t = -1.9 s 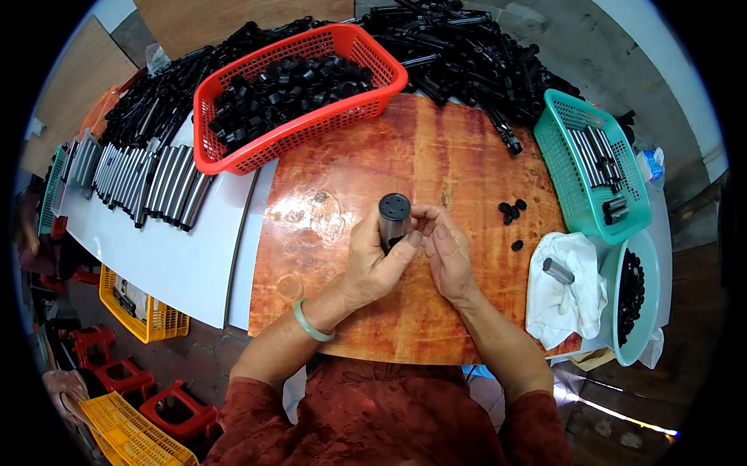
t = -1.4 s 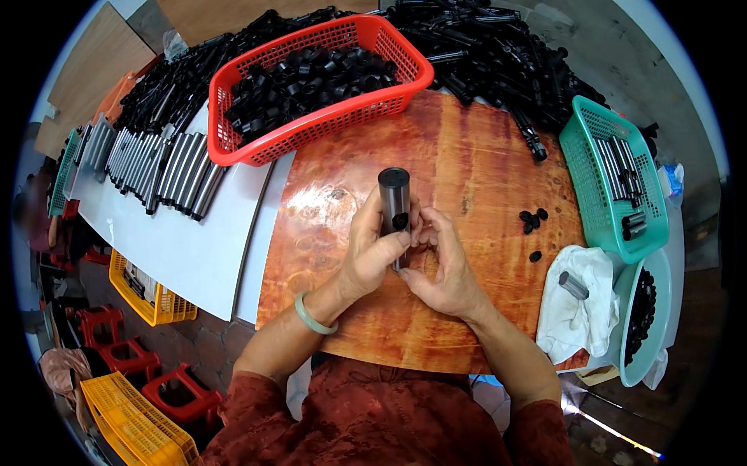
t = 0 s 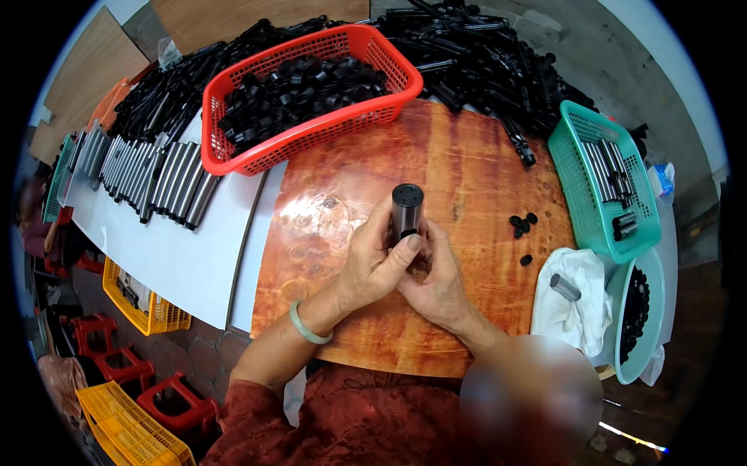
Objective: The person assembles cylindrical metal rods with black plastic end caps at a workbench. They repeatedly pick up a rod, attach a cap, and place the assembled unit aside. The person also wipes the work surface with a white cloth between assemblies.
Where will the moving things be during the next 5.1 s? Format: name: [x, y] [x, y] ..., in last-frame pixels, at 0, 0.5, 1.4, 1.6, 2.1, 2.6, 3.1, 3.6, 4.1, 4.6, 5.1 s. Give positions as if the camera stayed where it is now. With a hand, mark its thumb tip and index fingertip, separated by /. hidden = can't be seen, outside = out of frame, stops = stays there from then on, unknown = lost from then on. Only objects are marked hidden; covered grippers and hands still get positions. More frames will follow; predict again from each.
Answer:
gray metal tube with black end caps: [406, 221] [394, 231] [412, 244] [414, 245] [416, 245] [410, 245] [418, 243] [415, 247] [417, 245] [423, 244] [424, 247]
small black oval cap: [515, 220] [515, 220] [515, 220] [510, 218] [495, 219] [419, 238] [417, 235] [422, 235] [426, 234] [429, 232] [433, 235]
left hand: [420, 242]/[414, 199] [402, 213]/[407, 187] [407, 233]/[423, 208] [412, 234]/[425, 211] [413, 228]/[427, 209] [414, 226]/[422, 214] [431, 244]/[427, 201] [422, 232]/[430, 214] [418, 230]/[425, 200] [421, 237]/[419, 195] [427, 238]/[424, 199]
right hand: [393, 268]/[415, 221] [478, 221]/[482, 207] [516, 221]/[521, 220] [514, 221]/[519, 221] [503, 221]/[506, 221] [435, 238]/[427, 238] [435, 240]/[436, 243] [428, 250]/[432, 247] [430, 247]/[438, 229] [434, 242]/[444, 235] [442, 239]/[447, 243]

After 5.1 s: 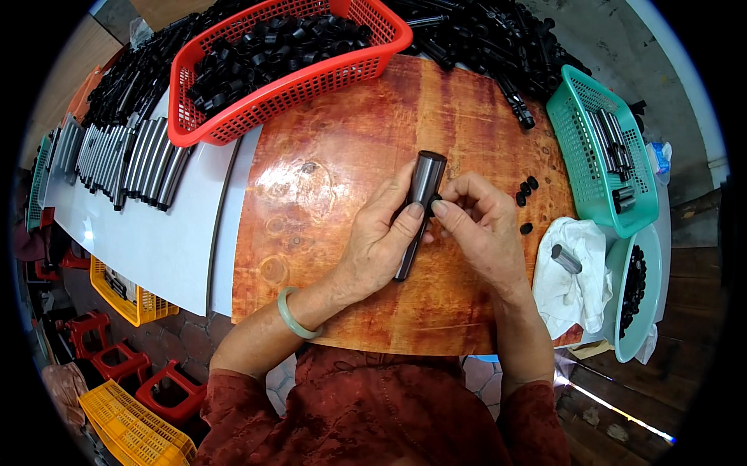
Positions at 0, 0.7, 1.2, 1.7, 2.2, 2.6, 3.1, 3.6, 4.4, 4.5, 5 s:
gray metal tube with black end caps: [417, 214] [405, 221] [394, 226] [402, 222] [416, 226] [420, 223] [420, 225] [405, 224] [420, 223] stops
small black oval cap: [435, 200] [425, 200] hidden hidden hidden hidden hidden hidden [427, 224] [430, 225] [429, 212]
left hand: [419, 204]/[415, 160] [429, 204]/[428, 178] [406, 194]/[415, 189] [416, 193]/[427, 167] [430, 199]/[438, 161] [435, 205]/[448, 173] [441, 204]/[452, 180] [420, 205]/[430, 175] [444, 247]/[427, 164] [448, 252]/[434, 169] [452, 265]/[436, 183]
right hand: [437, 205]/[443, 210] [428, 203]/[431, 213] [424, 206]/[419, 217] [419, 196]/[417, 181] [430, 203]/[421, 175] [441, 203]/[425, 177] [448, 204]/[434, 176] [422, 211]/[414, 185] [416, 229]/[417, 183] [417, 232]/[418, 183] [415, 243]/[420, 194]

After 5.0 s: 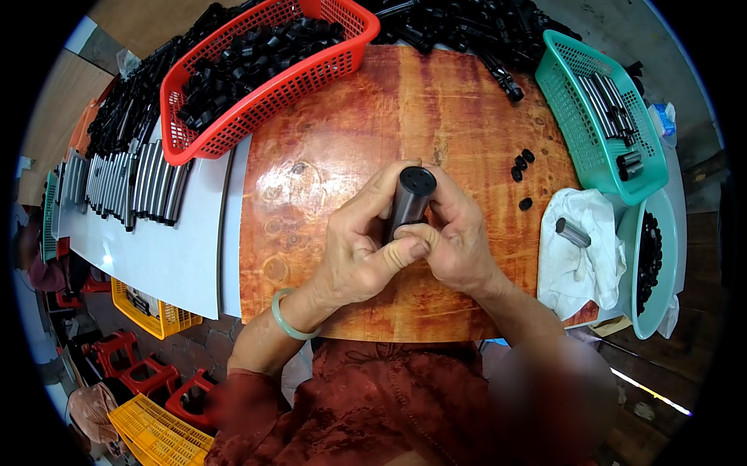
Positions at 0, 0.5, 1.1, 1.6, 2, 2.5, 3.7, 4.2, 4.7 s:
small black oval cap: [411, 197] [411, 186] [414, 179] [457, 162] stops
small black oval cap: [525, 204] [525, 204] [525, 204] [525, 204] [525, 204] [524, 200] [408, 200] [413, 193] [414, 196]
left hand: [433, 248]/[415, 167] [403, 182]/[409, 148] [387, 174]/[391, 147] [385, 173]/[401, 159] [382, 173]/[398, 154] [383, 173]/[401, 155] [390, 180]/[397, 153] [409, 196]/[403, 153] [421, 207]/[412, 161]
right hand: [401, 229]/[398, 180] [404, 196]/[406, 168] [416, 185]/[430, 178] [485, 172]/[498, 162] [527, 211]/[527, 201] [534, 205]/[529, 195] [419, 198]/[416, 182] [424, 196]/[425, 181] [425, 200]/[429, 200]

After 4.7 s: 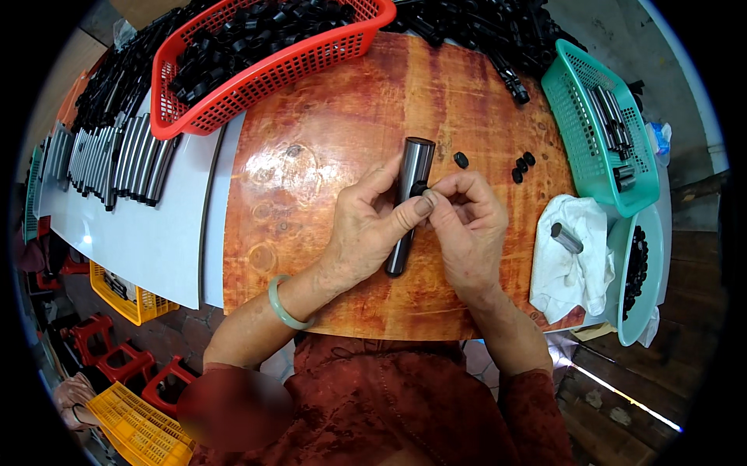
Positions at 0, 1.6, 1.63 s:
left hand: [426, 201]/[418, 152] [413, 179]/[421, 155] [413, 178]/[422, 155]

